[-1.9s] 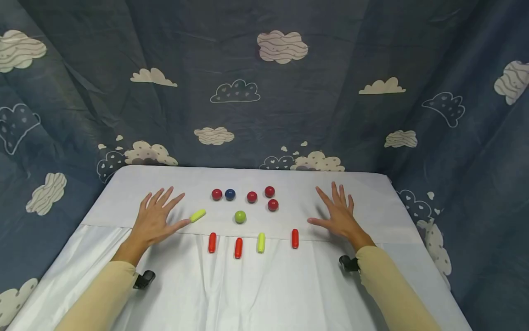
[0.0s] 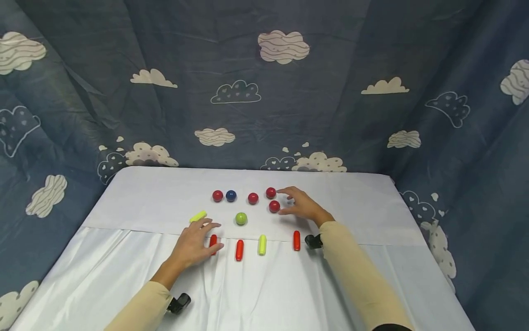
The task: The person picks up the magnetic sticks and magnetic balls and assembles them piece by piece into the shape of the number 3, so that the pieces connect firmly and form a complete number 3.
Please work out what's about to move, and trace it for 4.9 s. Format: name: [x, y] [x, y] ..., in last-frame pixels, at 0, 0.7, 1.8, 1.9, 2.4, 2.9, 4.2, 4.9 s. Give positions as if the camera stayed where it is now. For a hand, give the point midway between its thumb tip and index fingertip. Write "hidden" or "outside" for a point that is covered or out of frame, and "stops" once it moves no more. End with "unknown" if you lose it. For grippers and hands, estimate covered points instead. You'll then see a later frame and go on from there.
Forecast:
red magnetic stick: [213, 244] [212, 243] [211, 244] [211, 244] [212, 245] [212, 245] [240, 261] [258, 273]
left hand: [229, 234] [228, 238] [225, 242] [225, 243] [224, 243] [226, 244] [252, 260] [270, 274]

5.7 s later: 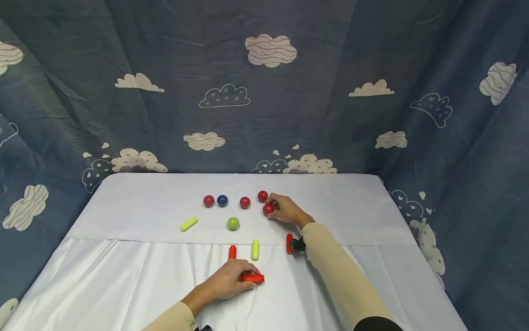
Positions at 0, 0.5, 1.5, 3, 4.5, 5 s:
red magnetic ball: [268, 210] [269, 208] [282, 225] [275, 273] stops
left hand: [266, 278] [267, 277] [267, 278] [267, 278] [256, 269] [244, 233]
right hand: [274, 210] [276, 207] [284, 223] [281, 274] stops

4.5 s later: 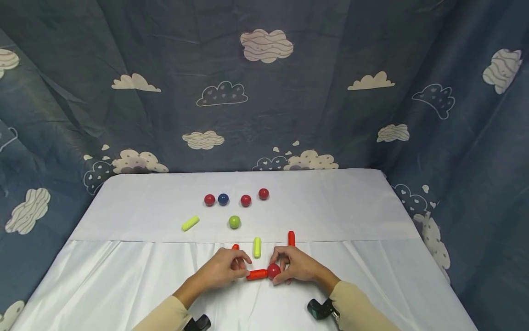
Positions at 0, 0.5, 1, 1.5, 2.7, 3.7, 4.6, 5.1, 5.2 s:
green magnetic ball: [235, 222] [235, 222] [235, 222] [234, 222] [233, 224] [220, 240] [227, 271] [234, 271] [234, 271]
left hand: [257, 267] [245, 231] [244, 221] [245, 222] [244, 224] [232, 240] [239, 271] [246, 272] [247, 272]

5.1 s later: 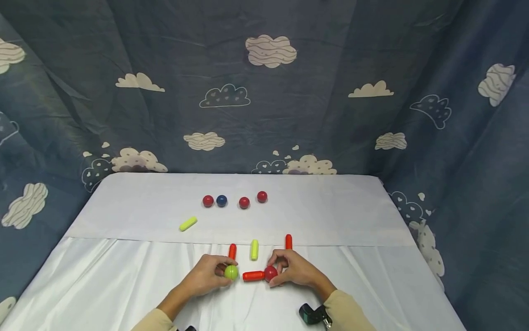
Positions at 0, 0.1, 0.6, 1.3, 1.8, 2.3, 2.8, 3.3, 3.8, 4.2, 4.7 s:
left hand: [243, 274] [244, 273] [247, 276] [254, 273] stops
right hand: [276, 274] [276, 274] [276, 274] [276, 275] [275, 275] [274, 273] [281, 262] [295, 239] stops

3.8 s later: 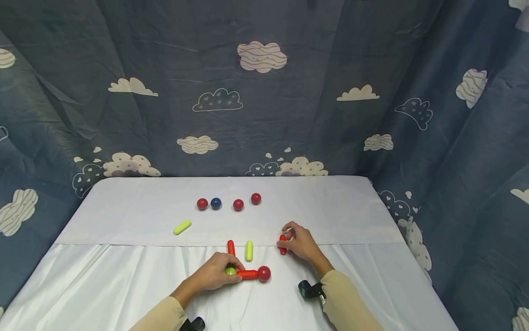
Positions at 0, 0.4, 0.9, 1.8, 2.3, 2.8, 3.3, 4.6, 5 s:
red magnetic stick: [283, 245] [283, 244] [281, 244] [268, 248] [264, 250] [264, 253] stops
right hand: [287, 236] [286, 239] [286, 238] [272, 242] [268, 245] [269, 248] [269, 249] [272, 246] [273, 225]

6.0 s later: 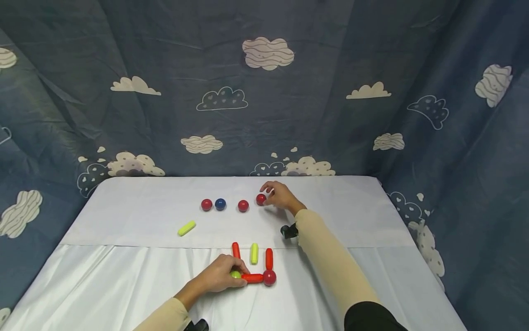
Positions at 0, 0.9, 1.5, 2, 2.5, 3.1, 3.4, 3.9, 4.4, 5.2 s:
red magnetic ball: [260, 200] [261, 200] [263, 213] [265, 224] [268, 232] [269, 239] stops
right hand: [270, 198] [266, 201] [268, 211] [270, 220] [272, 228] [273, 235] stops

